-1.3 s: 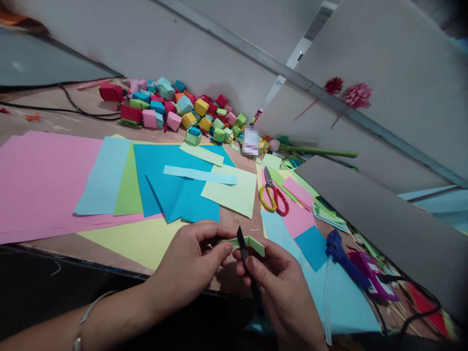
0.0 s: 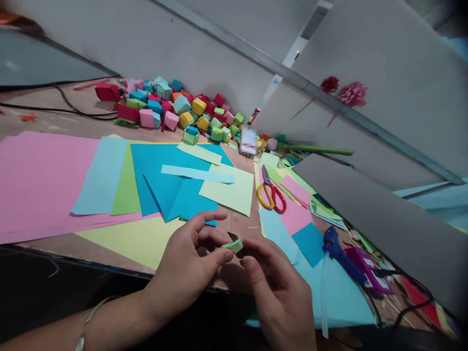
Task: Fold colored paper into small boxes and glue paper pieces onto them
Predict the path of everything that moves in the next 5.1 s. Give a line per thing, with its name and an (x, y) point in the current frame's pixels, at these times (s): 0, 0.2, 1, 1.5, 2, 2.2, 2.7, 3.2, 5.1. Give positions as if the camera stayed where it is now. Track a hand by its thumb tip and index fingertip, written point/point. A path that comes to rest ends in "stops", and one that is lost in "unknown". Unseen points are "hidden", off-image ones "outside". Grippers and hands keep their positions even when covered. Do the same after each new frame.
small folded light green paper strip: (233, 247) (235, 255) (225, 232) (236, 248) (232, 246) (229, 245) (230, 246) (234, 249) (186, 204)
slim metal craft knife: (234, 237) (237, 247) (275, 237) (300, 260) stops
scissors with red and yellow handles: (269, 189) (269, 189) (269, 189) (269, 189) (269, 189) (269, 189) (269, 189) (269, 189) (293, 183)
left hand: (234, 250)/(227, 220) (237, 257)/(229, 223) (232, 242)/(211, 235) (241, 260)/(225, 247) (234, 254)/(230, 235) (231, 249)/(227, 233) (234, 248)/(224, 234) (236, 256)/(228, 240) (192, 202)/(181, 197)
right hand: (245, 255)/(239, 243) (245, 252)/(242, 259) (279, 244)/(271, 232) (242, 252)/(237, 234) (242, 257)/(242, 256) (236, 263)/(238, 259) (237, 261)/(238, 249) (248, 258)/(241, 251) (284, 198)/(279, 192)

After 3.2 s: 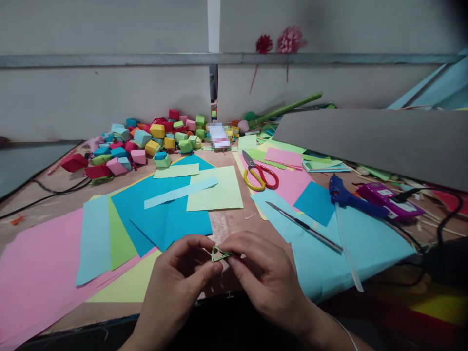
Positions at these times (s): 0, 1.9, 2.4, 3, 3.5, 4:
small folded light green paper strip: (218, 254) (151, 236) (159, 233) (157, 232) (165, 230) (180, 235)
scissors with red and yellow handles: (256, 171) (260, 160) (207, 262) (205, 267) (211, 266) (258, 188)
left hand: (224, 260)/(215, 247) (151, 234)/(149, 231) (151, 231)/(150, 227) (152, 233)/(151, 233) (161, 230)/(159, 229) (178, 233)/(172, 230)
right hand: (233, 256)/(218, 255) (256, 179)/(253, 174) (229, 284)/(214, 234) (227, 286)/(213, 245) (242, 290)/(219, 245) (255, 197)/(254, 179)

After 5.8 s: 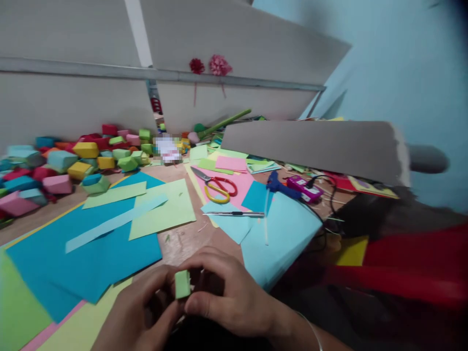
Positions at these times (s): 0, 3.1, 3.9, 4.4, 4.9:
small folded light green paper strip: (182, 284) (170, 291) (176, 274) (179, 265) (176, 277)
blue hot glue gun: (282, 187) (220, 304) (282, 181) (272, 185) (272, 185)
left hand: (194, 302)/(183, 308) (159, 305)/(167, 299) unknown
right hand: (184, 306)/(176, 275) (225, 343)/(236, 325) (291, 184)/(280, 175) (186, 314)/(184, 283) (167, 292)/(171, 290)

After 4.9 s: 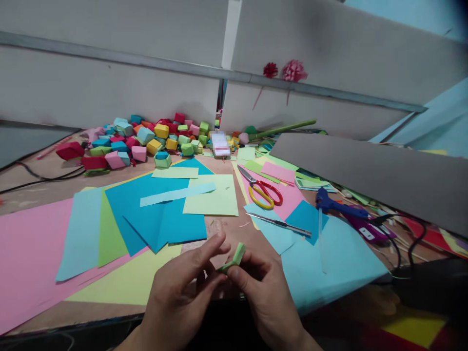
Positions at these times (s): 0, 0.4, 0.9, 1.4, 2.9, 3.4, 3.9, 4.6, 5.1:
blue hot glue gun: (337, 206) (337, 206) (337, 206) (337, 206) (354, 203) (331, 231) (294, 278) (302, 293) (355, 211)
left hand: (217, 272)/(222, 235) (222, 269)/(231, 250) (234, 271)/(243, 266) (228, 263)/(229, 249) (214, 258)/(221, 262) (216, 262)/(228, 263) (217, 261)/(231, 262) (222, 268)/(233, 266) (227, 269)/(223, 266)
right hand: (225, 269)/(225, 269) (229, 271)/(233, 272) (245, 262)/(242, 256) (252, 282)/(244, 260) (348, 213)/(342, 205) unknown

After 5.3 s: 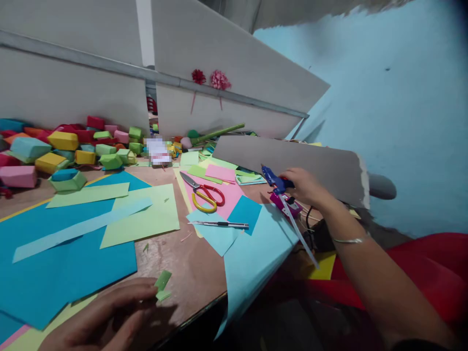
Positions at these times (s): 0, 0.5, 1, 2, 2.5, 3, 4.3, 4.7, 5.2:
small folded light green paper strip: (160, 289) (161, 279) (150, 302) (143, 342) (145, 341) (145, 336) (148, 313) (141, 315) (134, 311)
blue hot glue gun: (275, 180) (258, 191) stops
right hand: (280, 186)/(276, 182) (223, 235)/(219, 220) (145, 307)/(158, 297) (138, 327)/(151, 322) (143, 306)/(151, 311) (137, 306)/(144, 298) (165, 304)/(149, 312) (161, 318)/(130, 316) (161, 329)/(129, 321)

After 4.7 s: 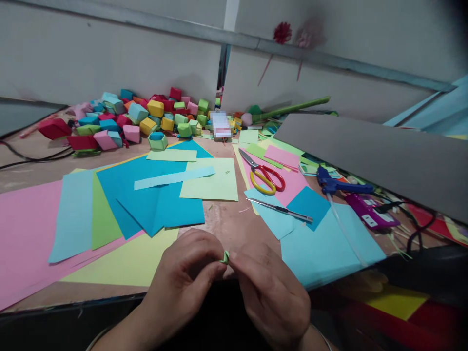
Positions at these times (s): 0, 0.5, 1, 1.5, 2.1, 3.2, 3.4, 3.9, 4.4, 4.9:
small folded light green paper strip: (225, 257) (220, 252) (226, 277) (224, 278) (216, 240) (228, 255) (229, 255) (232, 269) (230, 275) (227, 266)
left hand: (224, 259)/(227, 270) (218, 254)/(220, 265) (220, 274)/(224, 285) (222, 277)/(221, 284) (221, 245)/(219, 248) (220, 257)/(230, 266) (218, 256)/(230, 264) (221, 267)/(231, 278) (224, 268)/(231, 266) (218, 255)/(221, 252)
right hand: (239, 267)/(230, 255) (237, 276)/(229, 258) (232, 275)/(226, 269) (235, 278)/(234, 290) (224, 258)/(218, 256) (238, 259)/(232, 261) (238, 261)/(230, 260) (233, 269)/(232, 265) (231, 280)/(237, 280) (228, 272)/(229, 270)

